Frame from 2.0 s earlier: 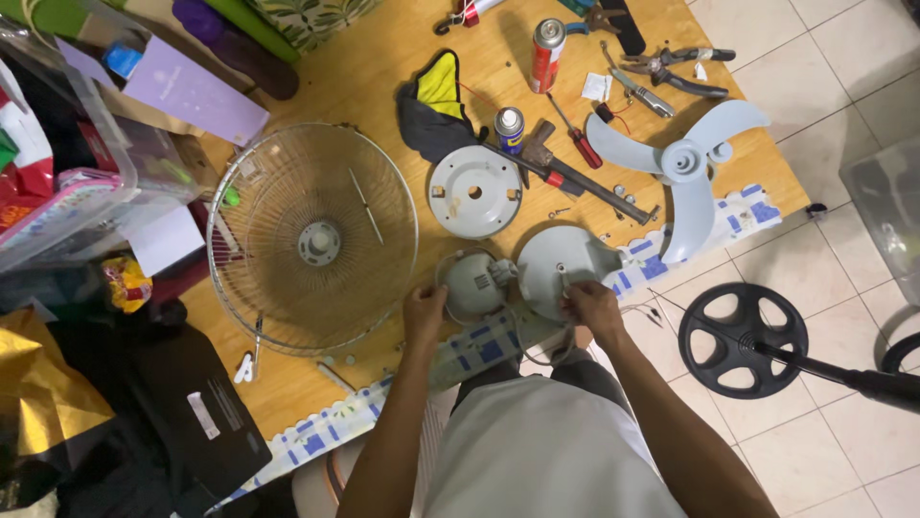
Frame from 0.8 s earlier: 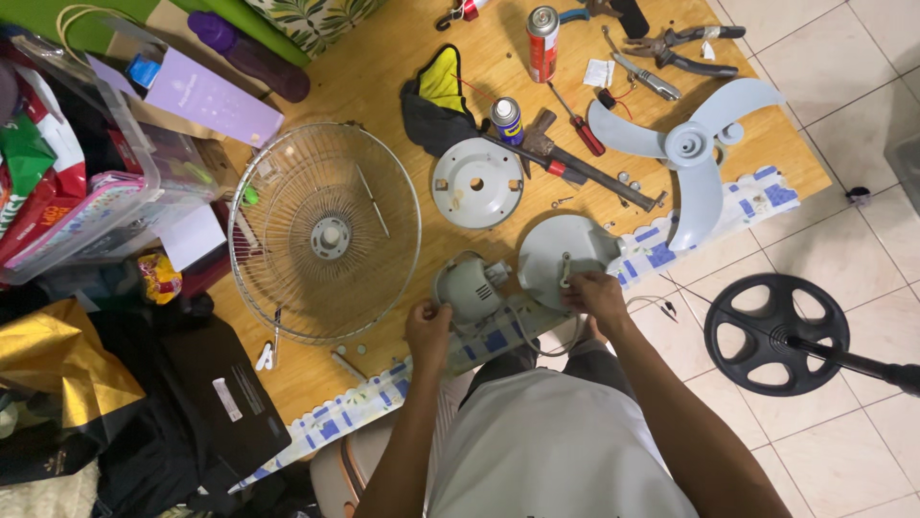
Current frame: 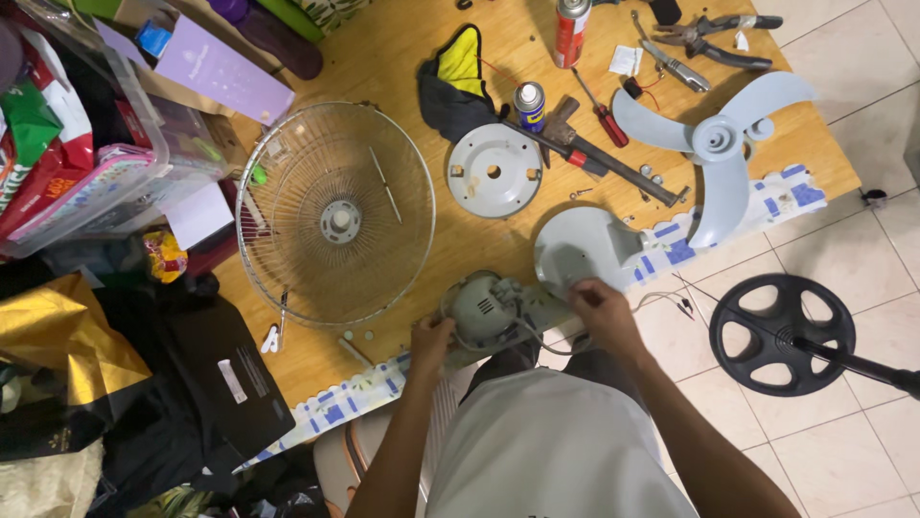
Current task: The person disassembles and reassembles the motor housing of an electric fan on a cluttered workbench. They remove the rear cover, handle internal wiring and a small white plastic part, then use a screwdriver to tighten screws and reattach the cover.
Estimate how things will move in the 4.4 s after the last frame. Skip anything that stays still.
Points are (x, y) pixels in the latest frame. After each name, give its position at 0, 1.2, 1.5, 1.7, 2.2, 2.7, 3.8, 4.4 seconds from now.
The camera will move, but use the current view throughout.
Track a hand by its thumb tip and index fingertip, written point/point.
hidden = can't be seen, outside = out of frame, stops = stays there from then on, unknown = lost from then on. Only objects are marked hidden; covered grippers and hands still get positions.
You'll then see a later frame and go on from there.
grey fan motor housing: (486, 308) (482, 306) (459, 307) (447, 306) (449, 303) (460, 304) (438, 309) (440, 304)
small white plastic part: hidden (492, 300) (462, 306) (448, 309) (451, 295) (461, 297) (442, 316) (448, 309)
left hand: (452, 320)/(452, 317) (491, 313)/(491, 285) (463, 318)/(456, 284) (451, 320)/(438, 286) (453, 301)/(438, 282) (461, 303)/(450, 282) (439, 326)/(434, 301) (440, 319)/(441, 297)
right hand: (574, 296)/(574, 292) (498, 321)/(497, 306) (472, 317)/(471, 305) (456, 310)/(459, 300) (458, 291)/(460, 281) (467, 291)/(466, 293) (442, 313)/(442, 292) (462, 308)/(451, 289)

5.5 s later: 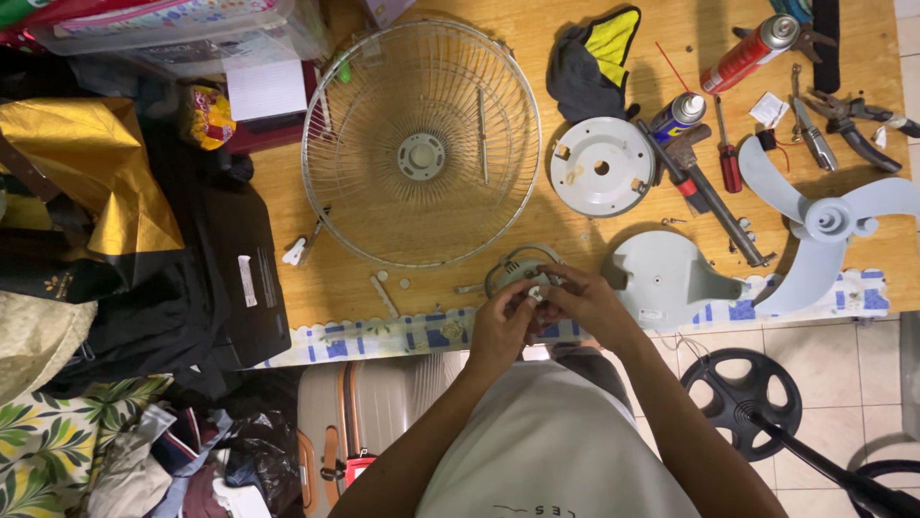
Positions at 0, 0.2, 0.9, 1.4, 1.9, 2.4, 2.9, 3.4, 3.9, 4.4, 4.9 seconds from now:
small white plastic part: (536, 294) (534, 294) (532, 291) (537, 291) (511, 290) (531, 284) (509, 294) (521, 292) stops
left hand: (533, 300)/(537, 283) (533, 301)/(537, 285) (533, 292)/(536, 283) (530, 290)/(539, 281) (505, 302)/(512, 286) (532, 293)/(526, 275) (509, 296)/(512, 284) stops

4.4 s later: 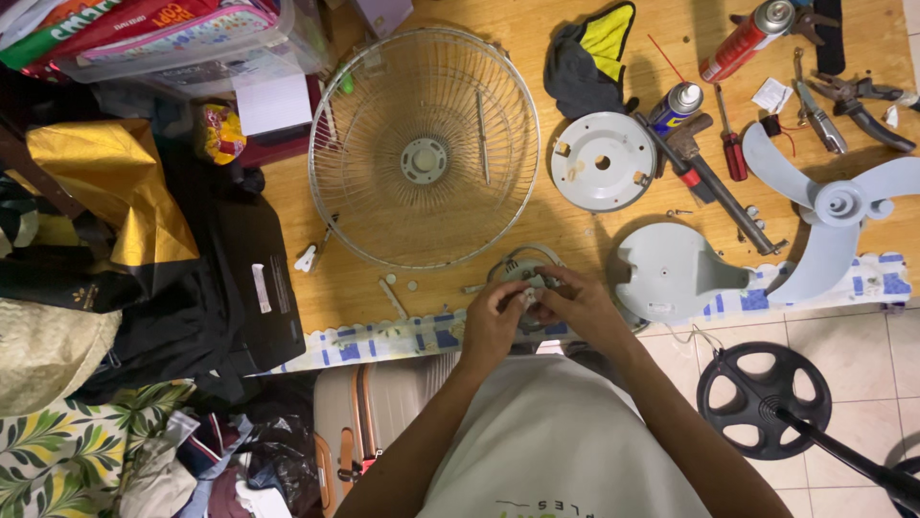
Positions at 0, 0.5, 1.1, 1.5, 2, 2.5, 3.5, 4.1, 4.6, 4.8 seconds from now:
grey fan motor housing: (528, 283) (526, 284) (530, 281) (533, 284) (534, 289) (540, 294) (563, 294) (557, 293) (547, 288) (545, 291)
round grey fan base with neck: (667, 270) (667, 270) (667, 270) (667, 270) (667, 270) (652, 291) (613, 288) stops
rusty hammer: (719, 189) (719, 189) (719, 189) (719, 189) (719, 189) (719, 189) (719, 189) (745, 209) (750, 194) (759, 193)
left hand: (522, 297)/(525, 286) (520, 293)/(522, 288) (524, 292)/(529, 287) (530, 292)/(530, 281) (520, 294)/(517, 273) (520, 299)/(518, 282) (541, 302)/(537, 284) (537, 297)/(532, 279) (526, 295)/(521, 278) (525, 296)/(519, 278)
right hand: (541, 294)/(536, 272) (536, 293)/(535, 274) (541, 292)/(539, 273) (541, 295)/(536, 276) (555, 305)/(553, 278) (748, 295)/(750, 285) (734, 319)/(731, 313) (781, 274)/(793, 266) (804, 250)/(802, 236) (825, 257)/(823, 247)

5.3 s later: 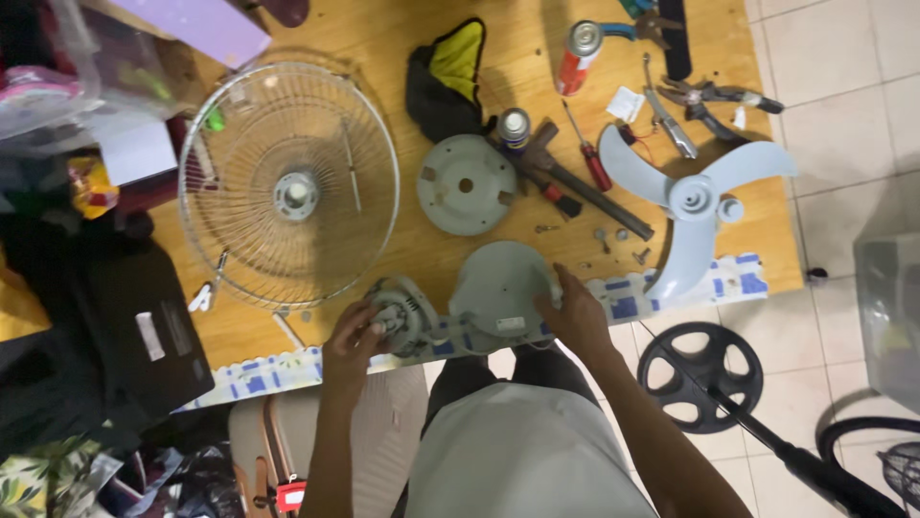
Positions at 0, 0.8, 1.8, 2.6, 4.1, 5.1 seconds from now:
round grey fan base with neck: (503, 291) (557, 318) (506, 274) stops
small white plastic part: (378, 328) (375, 327) hidden hidden (404, 315) (401, 322)
left hand: (377, 328)/(377, 308) (375, 328)/(370, 308) (375, 340)/(373, 318) (379, 326)/(373, 304) (398, 324)/(392, 307) (409, 329)/(401, 309)
right hand: (540, 301)/(561, 266) (609, 334)/(615, 322) (695, 185)/(694, 183) (703, 107)/(717, 107) (423, 323)/(425, 310) (415, 329)/(417, 313)

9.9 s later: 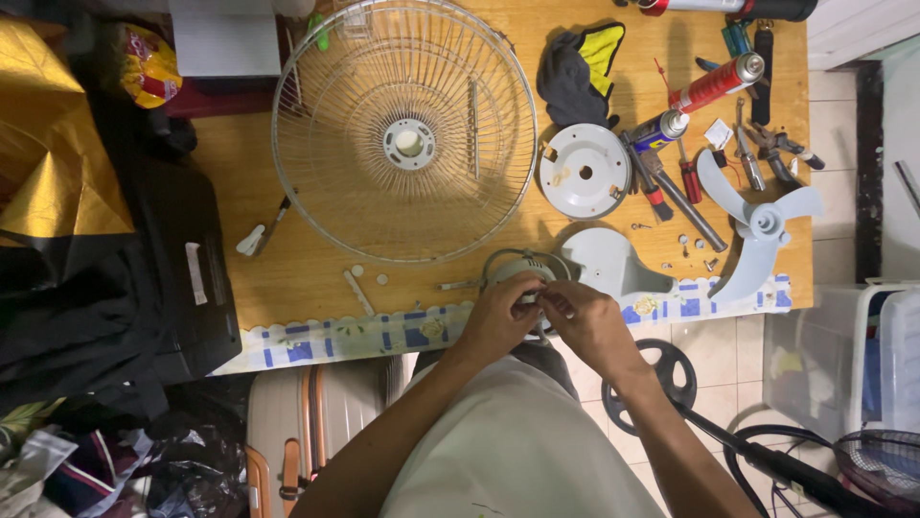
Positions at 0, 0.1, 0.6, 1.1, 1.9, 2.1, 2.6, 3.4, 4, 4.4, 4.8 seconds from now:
red-handled screwdriver: (687, 168) (687, 168) (687, 168) (687, 168) (687, 168) (687, 168) (687, 168) (730, 147) (653, 338) (594, 345) (595, 348)
left hand: (541, 307)/(542, 282) (541, 307)/(541, 282) (538, 307)/(540, 278) (537, 308)/(540, 277) (534, 305)/(536, 279) (534, 307)/(535, 281) (523, 304)/(523, 284) (537, 296)/(535, 279) (551, 291)/(547, 271) (559, 308)/(556, 291) (559, 310)/(556, 294)
right hand: (545, 305)/(546, 287) (544, 304)/(546, 287) (540, 303)/(546, 291) (539, 304)/(545, 297) (535, 299)/(542, 288) (533, 297)/(538, 291) (687, 197)/(689, 196) (729, 149)/(731, 166) (644, 351)/(638, 335) (596, 364)/(600, 338) (603, 369)/(603, 343)

